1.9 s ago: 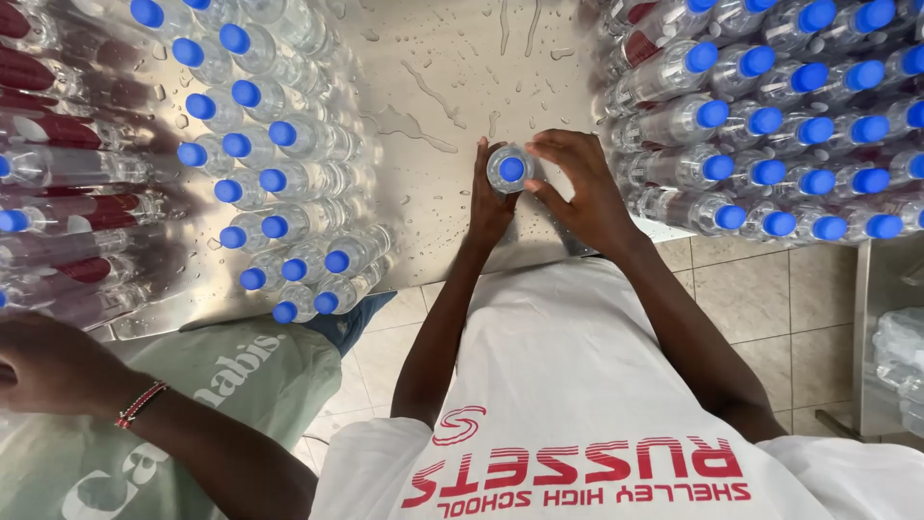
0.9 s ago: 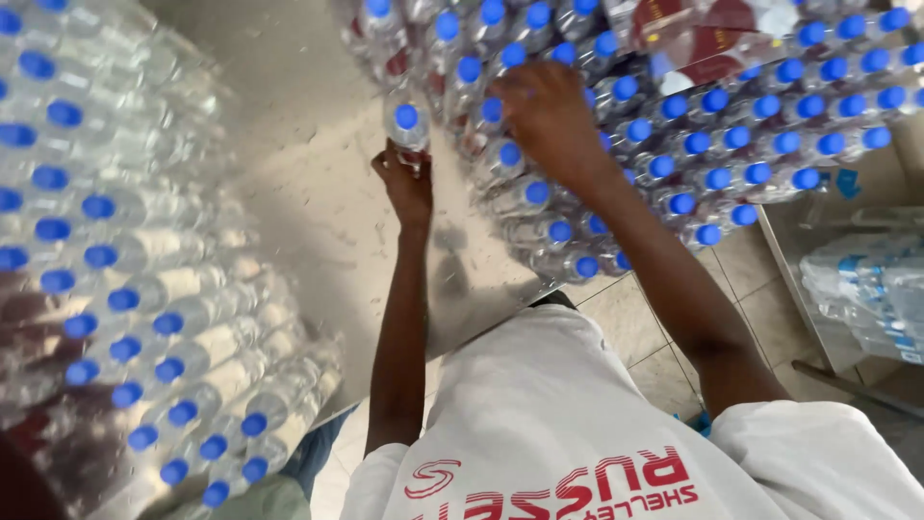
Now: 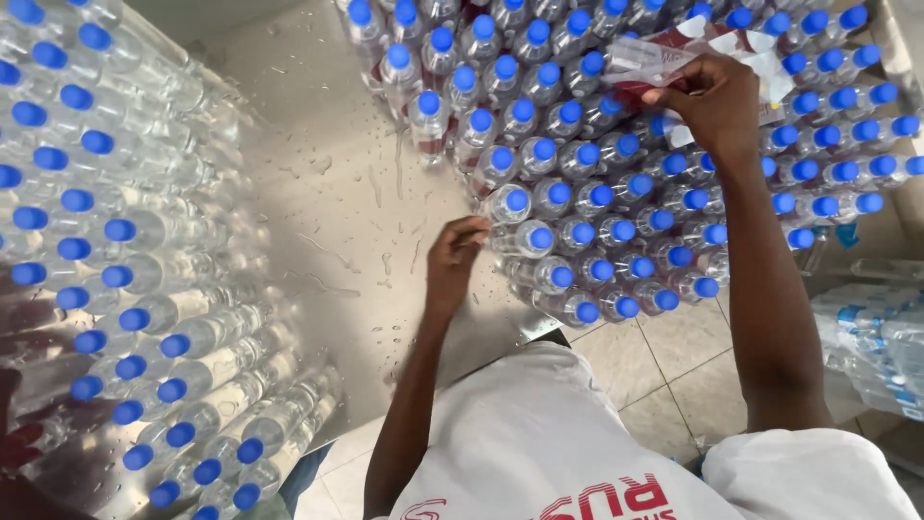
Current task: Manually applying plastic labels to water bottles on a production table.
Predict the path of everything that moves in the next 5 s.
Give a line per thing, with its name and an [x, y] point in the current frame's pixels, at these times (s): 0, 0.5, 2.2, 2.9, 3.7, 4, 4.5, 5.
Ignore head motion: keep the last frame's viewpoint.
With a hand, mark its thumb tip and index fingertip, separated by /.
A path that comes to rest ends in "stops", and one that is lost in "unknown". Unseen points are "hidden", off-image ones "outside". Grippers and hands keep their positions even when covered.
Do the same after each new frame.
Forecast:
clear water bottle with blue cap: hidden hidden hidden [403, 312] [394, 329] stops
maroon and clear plastic sleeve label: [657, 72] [494, 230] [325, 343] [366, 311] [379, 334] [363, 331] [391, 320] [411, 324]
left hand: [481, 239]/[482, 222] [445, 282]/[420, 206] [306, 348]/[309, 340] [346, 317]/[335, 304] [364, 318]/[354, 308] [356, 318]/[335, 312] [373, 389]/[347, 315] [365, 333]/[369, 309]
right hand: [643, 91]/[671, 90] [481, 197]/[483, 172] unknown

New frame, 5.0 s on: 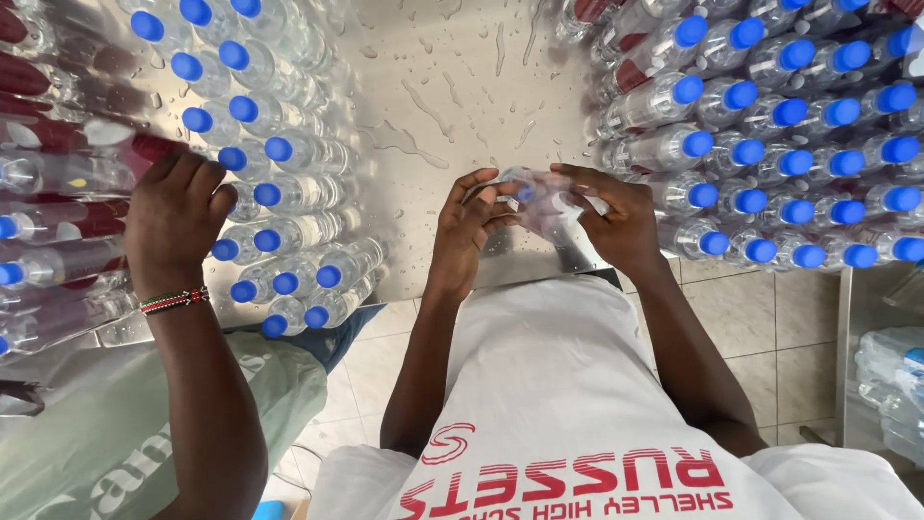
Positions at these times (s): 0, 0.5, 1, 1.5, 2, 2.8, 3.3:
clear water bottle with blue cap: [524, 196] [519, 189] [520, 188] [521, 188] [522, 188] [521, 185] [564, 106]
maroon and clear plastic sleeve label: [534, 199] [530, 187] [523, 188] [523, 188] [522, 191] [520, 188] [563, 113]
left hand: [488, 192]/[492, 171] [496, 217]/[499, 180] [493, 220]/[491, 180] [488, 210]/[485, 174] [525, 198]/[504, 156] [538, 196]/[517, 162] [569, 111]/[557, 88]
right hand: [564, 194]/[558, 177] [551, 201]/[539, 155] [506, 208]/[541, 159] [493, 212]/[538, 153] [505, 203]/[530, 160] [506, 197]/[523, 157] [631, 212]/[650, 171]

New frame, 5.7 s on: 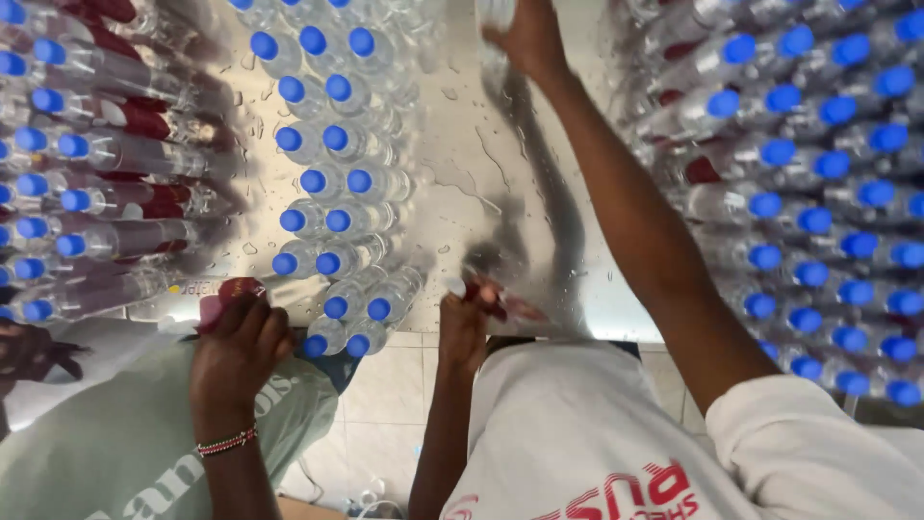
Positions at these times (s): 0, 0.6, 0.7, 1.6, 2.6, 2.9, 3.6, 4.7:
maroon and clear plastic sleeve label: [498, 298] [555, 281] [567, 293] [567, 313] [601, 304] [605, 306] [603, 293] [645, 315]
left hand: [494, 291]/[487, 290] [547, 273]/[547, 255] [555, 282]/[554, 264] [572, 304]/[565, 289] [611, 303]/[603, 287] [606, 298]/[584, 285] [608, 284]/[593, 284] [586, 304]/[592, 282]

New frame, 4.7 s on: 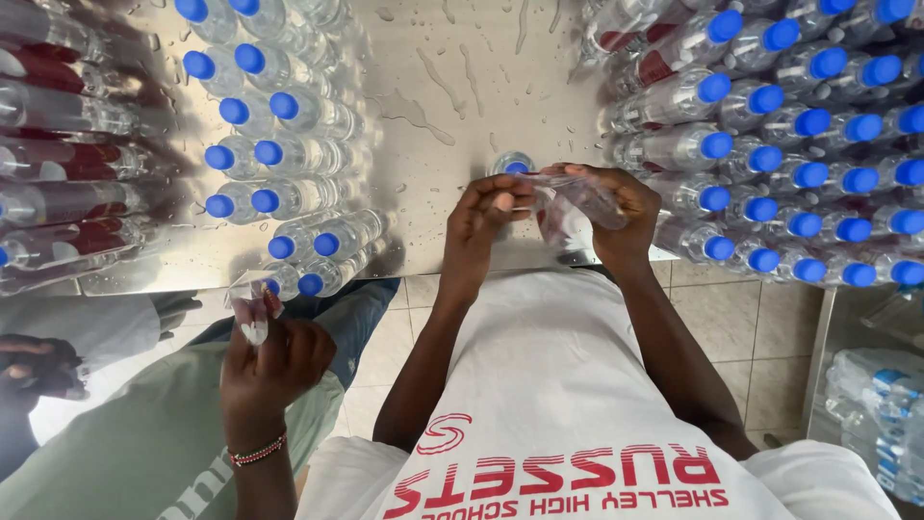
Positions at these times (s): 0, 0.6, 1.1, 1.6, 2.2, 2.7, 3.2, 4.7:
clear water bottle with blue cap: [514, 172] [514, 172] [514, 172] [514, 176] [515, 178] [502, 179] [503, 176] [628, 60]
maroon and clear plastic sleeve label: [566, 202] [556, 195] [529, 187] [527, 192] [516, 182] [498, 183] [498, 180] [617, 70]
left hand: [505, 197]/[513, 177] [493, 185]/[491, 165] [489, 199]/[484, 170] [515, 204]/[498, 163] [503, 202]/[491, 165] [517, 188]/[494, 146] [536, 185]/[516, 153] [689, 44]/outside
right hand: [568, 189]/[574, 167] [561, 193]/[577, 155] [540, 172]/[531, 146] [543, 180]/[531, 156] [503, 196]/[543, 138] [498, 194]/[524, 148] [507, 189]/[521, 153] outside

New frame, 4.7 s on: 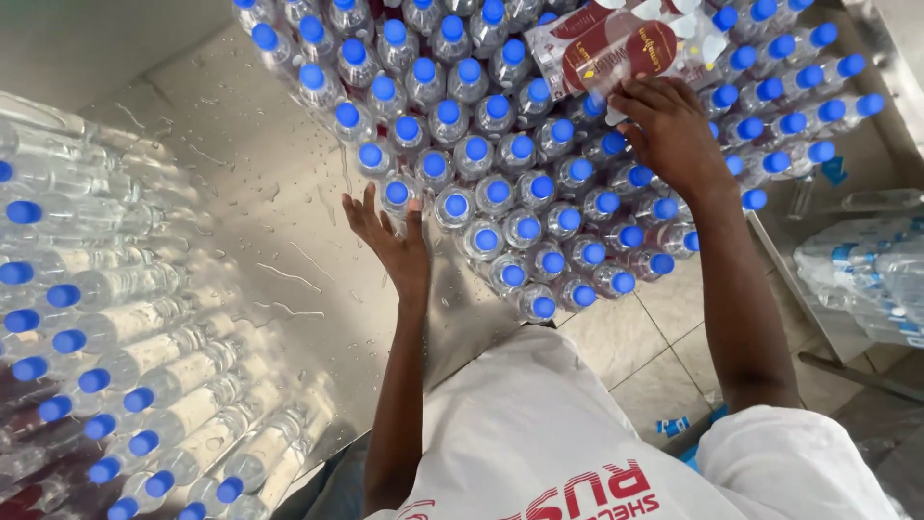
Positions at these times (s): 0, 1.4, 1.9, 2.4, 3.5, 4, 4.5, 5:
clear water bottle with blue cap: hidden [118, 253] [328, 347] [361, 365] [349, 376] [368, 354] [376, 348] [380, 337]
maroon and clear plastic sleeve label: [635, 55] [351, 450] [242, 410] [322, 369] [357, 363] [375, 350] [382, 345] [385, 333]
left hand: [413, 204]/[372, 186] [329, 449]/[344, 450] [216, 410]/[215, 400] [334, 368]/[303, 353] [384, 373]/[339, 347] [394, 352]/[351, 328] [397, 347]/[361, 327] [413, 330]/[371, 308]
right hand: [624, 127]/[612, 96] [116, 253]/[98, 223] [336, 364]/[313, 322] [371, 384]/[353, 336] [388, 386]/[362, 332] [392, 377]/[369, 329] [378, 383]/[361, 350] [369, 359]/[362, 341]

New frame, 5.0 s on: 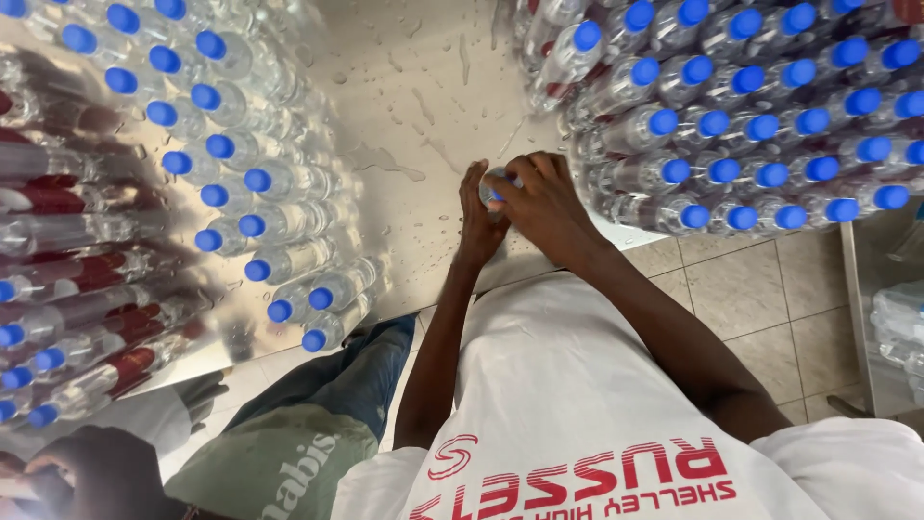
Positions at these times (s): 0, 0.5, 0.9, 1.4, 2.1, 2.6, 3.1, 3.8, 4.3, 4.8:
clear water bottle with blue cap: [497, 189] [569, 110] stops
clear water bottle with blue cap: hidden hidden hidden hidden [257, 78] [375, 147] [464, 218] [462, 220] [463, 217] [468, 213]
maroon and clear plastic sleeve label: [495, 192] [560, 121] stops
maroon and clear plastic sleeve label: hidden hidden outside [555, 152] [410, 297] [365, 268] [409, 201] [463, 223] [463, 220] [467, 216]
left hand: [517, 205]/[487, 164] [559, 151]/[535, 121] [542, 158]/[528, 132] [498, 139]/[569, 139] [410, 290]/[411, 293] [342, 270]/[351, 245] [392, 193]/[377, 178] [495, 234]/[450, 190] [494, 224]/[445, 185] [493, 222]/[455, 191]
right hand: [490, 200]/[489, 180] [782, 39]/outside outside [601, 210]/[580, 208] [275, 113]/[241, 36] [370, 176]/[366, 120] [469, 239]/[460, 190] [479, 239]/[472, 190] [512, 224]/[510, 174] [488, 222]/[479, 196]

